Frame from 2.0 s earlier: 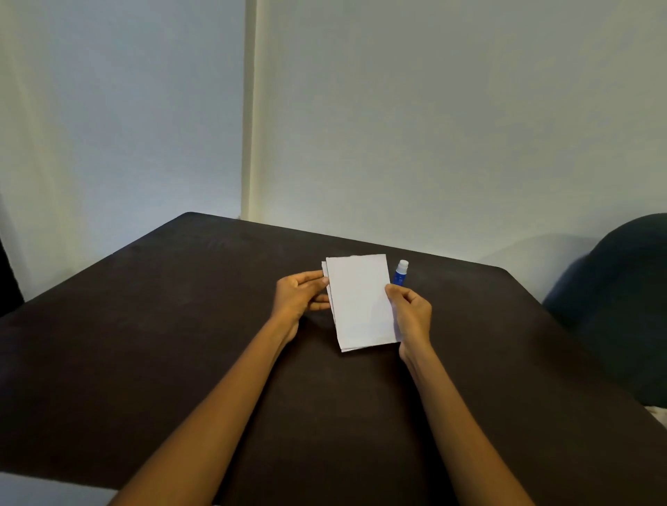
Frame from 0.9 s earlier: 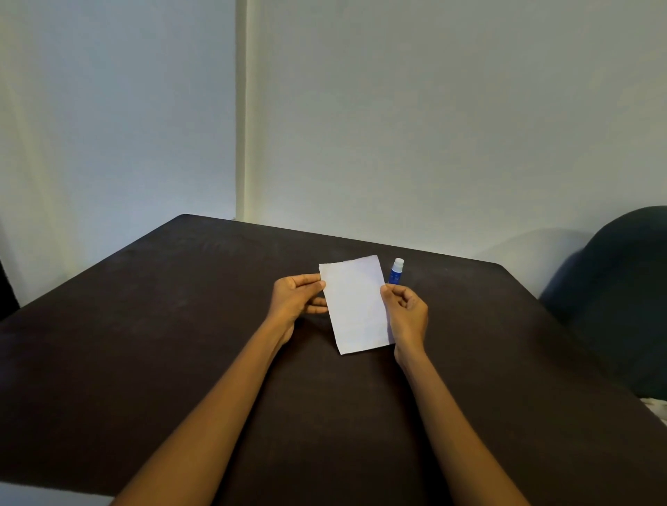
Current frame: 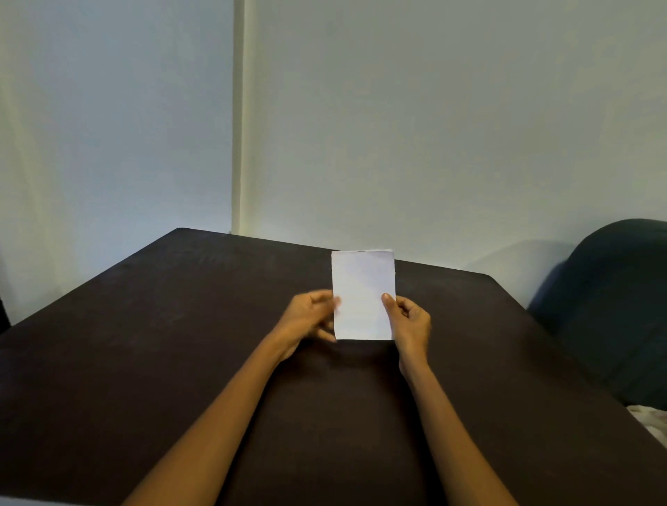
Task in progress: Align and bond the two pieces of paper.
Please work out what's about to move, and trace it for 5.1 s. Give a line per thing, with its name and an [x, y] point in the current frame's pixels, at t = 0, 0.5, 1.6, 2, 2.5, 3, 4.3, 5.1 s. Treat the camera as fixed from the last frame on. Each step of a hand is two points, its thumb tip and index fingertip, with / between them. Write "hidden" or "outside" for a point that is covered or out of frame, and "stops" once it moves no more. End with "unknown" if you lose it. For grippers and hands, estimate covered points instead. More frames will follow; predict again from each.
white paper sheets: [364, 295] [344, 275] [364, 285] [360, 288] [353, 285] [344, 291] [357, 340] [359, 350]
left hand: [340, 299]/[345, 296] [334, 298]/[337, 297] [334, 292]/[336, 294] [341, 305]/[339, 305] [335, 302]/[332, 300] [325, 287]/[324, 291] [338, 301]/[332, 308] [334, 302]/[335, 301]
right hand: [384, 295]/[383, 301] [338, 311]/[339, 305] [365, 300]/[360, 303] [363, 301]/[358, 313] [356, 308]/[353, 315] [352, 311]/[352, 312] [378, 291]/[372, 303] [365, 299]/[366, 303]

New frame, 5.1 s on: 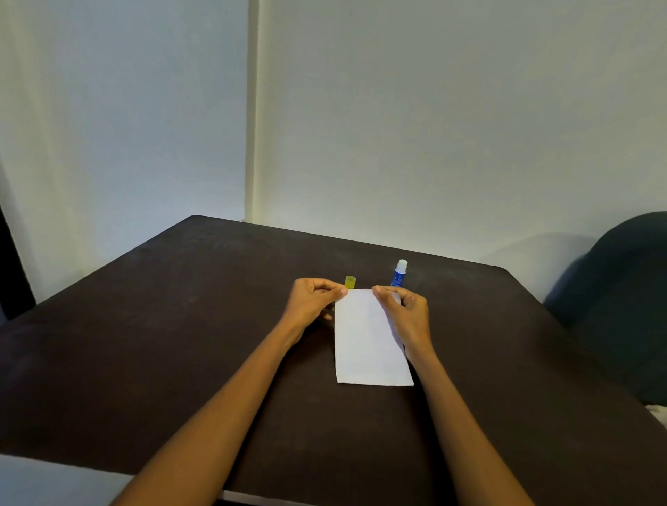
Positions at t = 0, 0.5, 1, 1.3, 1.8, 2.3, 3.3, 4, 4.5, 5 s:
white paper sheets: [369, 337] [365, 330] [358, 341] [335, 317] [339, 312] [312, 301] [352, 288] [353, 294] [369, 297] [436, 343]
left hand: [344, 288]/[345, 288] [335, 283]/[332, 281] [351, 284]/[349, 286] [313, 265]/[312, 270] [338, 263]/[328, 239] [320, 265]/[324, 266] [335, 284]/[328, 275] [323, 270]/[322, 291] [339, 284]/[328, 273] [418, 338]/[411, 320]
right hand: [375, 287]/[376, 290] [384, 290]/[379, 293] [355, 298]/[355, 297] [365, 301]/[364, 300] [375, 293]/[374, 293] [352, 310]/[353, 311] [369, 292]/[379, 282] [385, 282]/[381, 292] [402, 290]/[400, 305] [471, 329]/[485, 319]

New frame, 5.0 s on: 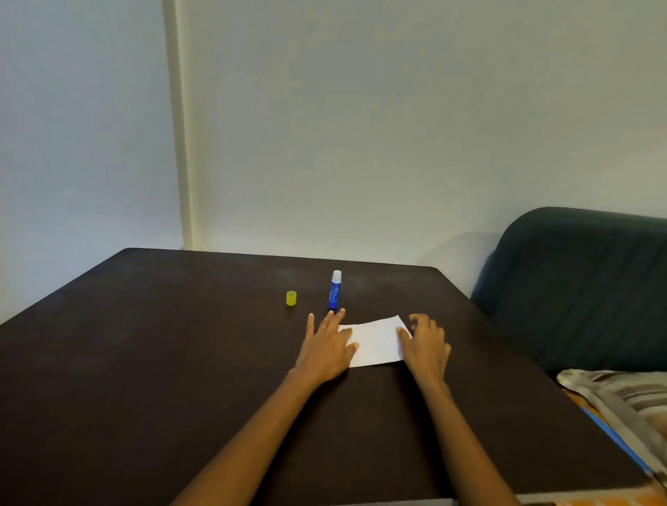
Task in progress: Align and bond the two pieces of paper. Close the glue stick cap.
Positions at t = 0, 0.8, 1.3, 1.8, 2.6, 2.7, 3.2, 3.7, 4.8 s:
white paper sheets: [370, 343] [376, 341] [390, 339] stops
blue glue stick: [335, 290] [335, 290] [335, 290] [334, 286] [291, 294] stops
left hand: [355, 341]/[350, 325] [353, 337]/[351, 318] [346, 322]/[342, 302] [305, 309]/[308, 292] [295, 290]/[302, 288] stops
right hand: [401, 326]/[413, 315] [370, 342]/[373, 326] [377, 311]/[387, 295] [331, 294]/[340, 295] [292, 314]/[286, 320] [290, 317]/[297, 316] [289, 318]/[300, 319] [290, 313]/[289, 312] [290, 314]/[295, 312]

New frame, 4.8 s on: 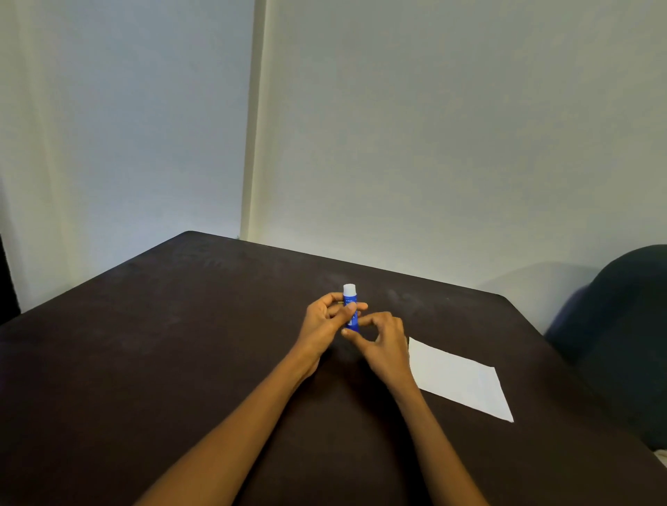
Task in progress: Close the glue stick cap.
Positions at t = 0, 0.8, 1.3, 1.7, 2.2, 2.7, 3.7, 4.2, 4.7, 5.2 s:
blue glue stick: [351, 309] [349, 308] [354, 311] [357, 314] [351, 307] [348, 307] [350, 308] [321, 301] [339, 308] [353, 318]
yellow glue stick cap: [343, 307] [343, 307] [343, 307] [343, 307] [343, 307] [343, 307] [343, 307] [343, 307] [364, 300] [365, 302]
left hand: [356, 304]/[357, 296] [355, 302]/[357, 297] [358, 305]/[363, 297] [361, 307]/[366, 299] [356, 305]/[359, 298] [353, 303]/[355, 295] [354, 302]/[354, 291] [328, 292]/[323, 287] [346, 306]/[341, 291] [359, 322]/[359, 305]
right hand: [343, 327]/[349, 325] [345, 327]/[350, 324] [346, 329]/[357, 326] [345, 332]/[357, 328] [345, 328]/[347, 321] [349, 328]/[346, 318] [347, 328]/[349, 323] [348, 310]/[361, 291] [363, 292]/[370, 299] [367, 302]/[368, 291]

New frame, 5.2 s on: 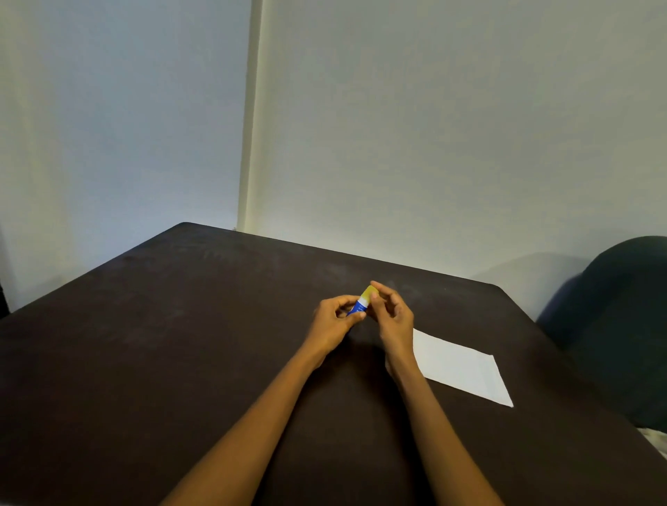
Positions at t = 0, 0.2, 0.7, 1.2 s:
right hand: [371, 293]/[372, 282] [367, 296]/[365, 285] [356, 292]/[361, 285] [365, 296]/[367, 281]

